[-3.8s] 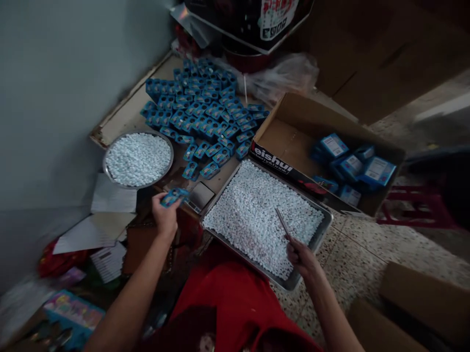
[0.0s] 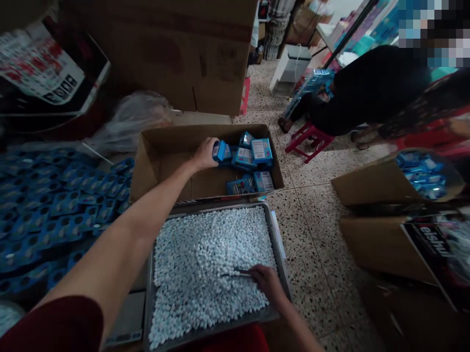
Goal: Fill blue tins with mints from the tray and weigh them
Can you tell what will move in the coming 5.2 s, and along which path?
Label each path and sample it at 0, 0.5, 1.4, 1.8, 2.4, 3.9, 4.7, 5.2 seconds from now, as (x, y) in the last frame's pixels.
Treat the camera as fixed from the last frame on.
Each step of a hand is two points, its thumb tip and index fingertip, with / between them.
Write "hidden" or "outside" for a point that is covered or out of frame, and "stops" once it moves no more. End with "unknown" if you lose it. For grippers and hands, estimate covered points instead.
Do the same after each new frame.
narrow metal scoop: (238, 274) (241, 274) (229, 258) (213, 272) (212, 269) (217, 264) (213, 270) (197, 279)
blue mint tin: (221, 152) (160, 247) (176, 263) (167, 274) (180, 275) (173, 274) (174, 281) (170, 284)
left hand: (217, 165)/(220, 144) (149, 247)/(157, 233) (178, 271)/(186, 250) (171, 282)/(169, 268) (180, 277)/(177, 269) (173, 279)/(170, 265) (175, 290)/(172, 273) (173, 288)/(169, 275)
right hand: (252, 273)/(252, 282) (240, 272)/(241, 278) (238, 253)/(238, 257) (233, 271)/(231, 268) (234, 266)/(228, 266) (244, 263)/(237, 261) (232, 268)/(229, 266) (212, 274)/(203, 276)

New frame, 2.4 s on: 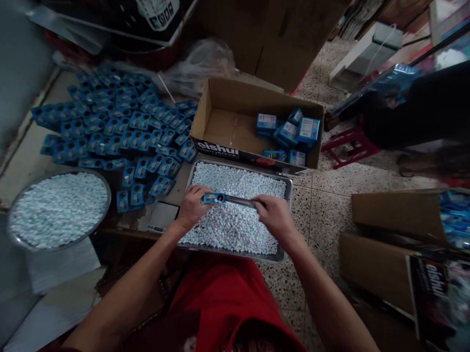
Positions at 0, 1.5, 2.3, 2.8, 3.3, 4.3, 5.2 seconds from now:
narrow metal scoop: (241, 200) (243, 201) (237, 204) (231, 200) (264, 209) (226, 197) (267, 220)
blue mint tin: (213, 198) (209, 195) (208, 201) (206, 200) (204, 199) (202, 198) (173, 181)
left hand: (212, 200)/(211, 194) (207, 199)/(207, 189) (207, 207)/(207, 195) (206, 205)/(206, 195) (208, 207)/(203, 195) (203, 203)/(202, 194) (181, 186)/(172, 178)
right hand: (259, 203)/(253, 203) (266, 205)/(259, 205) (253, 208)/(249, 208) (243, 200)/(235, 201) (273, 211)/(269, 212) (241, 196)/(233, 197) (282, 224)/(279, 224)

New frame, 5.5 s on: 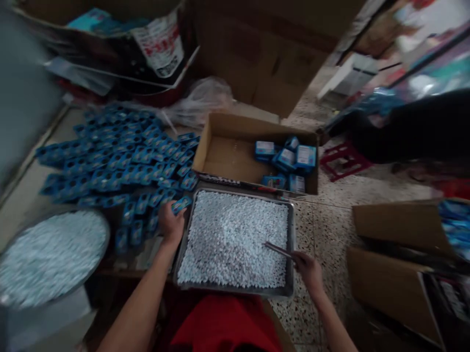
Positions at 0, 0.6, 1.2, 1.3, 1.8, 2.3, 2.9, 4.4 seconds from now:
narrow metal scoop: (280, 250) (271, 246) (259, 239) (253, 232) (235, 230) (255, 249) (240, 223) (240, 229)
blue mint tin: (180, 204) (172, 212) (162, 220) stops
blue mint tin: (274, 181) (283, 180) (218, 215) (219, 224) (219, 229) (209, 226) (213, 224) (213, 230)
left hand: (184, 208)/(178, 202) (276, 182)/(277, 175) (219, 220)/(216, 212) (218, 229)/(215, 222) (217, 233)/(213, 227) (211, 231)/(207, 221) (211, 226)/(215, 219) (212, 234)/(215, 226)

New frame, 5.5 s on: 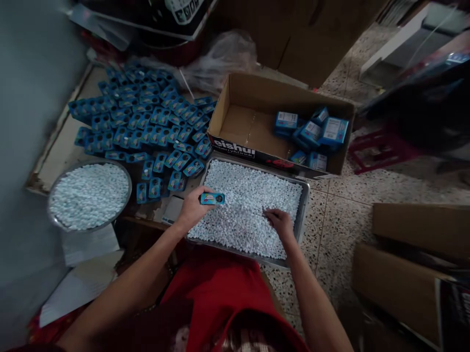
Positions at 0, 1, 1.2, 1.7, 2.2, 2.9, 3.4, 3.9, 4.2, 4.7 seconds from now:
narrow metal scoop: (263, 211) (261, 202) (269, 215) (285, 233) (251, 206) (261, 221) (266, 195) (249, 198) (278, 207) (254, 204)
blue mint tin: (212, 198) (220, 202) (212, 200) (184, 189) (201, 160) hidden hidden hidden hidden hidden
blue mint tin: (309, 134) (309, 134) (309, 134) (309, 134) (309, 134) (281, 134) (231, 194) (233, 200) (224, 195) (213, 198)
left hand: (214, 204)/(212, 194) (224, 208)/(221, 198) (218, 207)/(214, 198) (188, 190)/(180, 186) (208, 164)/(201, 152) (277, 147)/(289, 123) (231, 201)/(241, 186) (235, 206)/(240, 192) (225, 202)/(228, 192) (214, 204)/(215, 195)
right hand: (264, 211)/(263, 213) (279, 208)/(276, 207) (283, 219)/(282, 219) (299, 237)/(297, 239) (250, 204)/(248, 209) (275, 223)/(269, 224) (288, 200)/(283, 201) (260, 200)/(254, 202) (298, 214)/(291, 212) (261, 203)/(259, 204)

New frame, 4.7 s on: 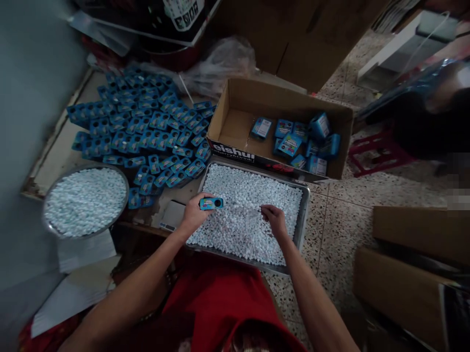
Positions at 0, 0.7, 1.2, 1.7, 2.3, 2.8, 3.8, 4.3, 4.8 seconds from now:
narrow metal scoop: (253, 209) (247, 207) (252, 213) (244, 210) (257, 219) (262, 210) (253, 210) (260, 221) (250, 209)
blue mint tin: (211, 203) (222, 205) (209, 207) (221, 210) (226, 210) (228, 211) (208, 208) (185, 191) (204, 192)
left hand: (213, 210)/(214, 200) (217, 210)/(224, 201) (207, 212)/(212, 203) (217, 213)/(224, 206) (224, 216)/(228, 205) (224, 217)/(230, 207) (213, 214)/(210, 202) (190, 196)/(184, 188) (205, 197)/(206, 189)
right hand: (261, 208)/(259, 209) (268, 211)/(260, 209) (258, 213)/(257, 214) (263, 212)/(256, 212) (277, 224)/(269, 220) (271, 211)/(269, 212) (276, 214)/(270, 212) (267, 221)/(265, 223) (271, 210)/(268, 210)

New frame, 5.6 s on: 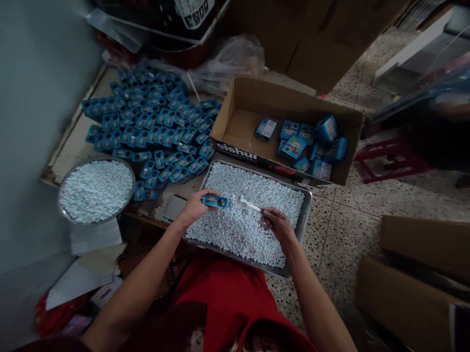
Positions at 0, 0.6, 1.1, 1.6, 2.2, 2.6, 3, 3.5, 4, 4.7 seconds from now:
narrow metal scoop: (252, 205) (284, 218) (255, 201) (274, 208) (246, 202) (277, 219) (248, 209) (254, 208) (263, 209) (248, 206)
blue mint tin: (216, 201) (199, 176) hidden hidden hidden hidden hidden hidden hidden hidden
blue mint tin: (294, 147) (294, 147) (293, 148) (238, 180) (234, 201) (220, 199) (217, 200) (230, 205) (211, 200) (225, 203)
left hand: (215, 207)/(217, 196) (210, 175)/(205, 167) (283, 150)/(292, 147) (238, 187)/(236, 175) (234, 204)/(233, 197) (222, 204)/(220, 195) (215, 204)/(216, 197) (227, 207)/(230, 202) (213, 207)/(211, 197) (222, 208)/(225, 202)
right hand: (266, 212)/(264, 212) (294, 222)/(289, 222) (266, 206)/(263, 206) (296, 217)/(290, 215) (262, 203)/(256, 204) (284, 221)/(282, 222) (266, 212)/(264, 212) (268, 209)/(260, 208) (268, 210)/(267, 212) (268, 206)/(262, 207)

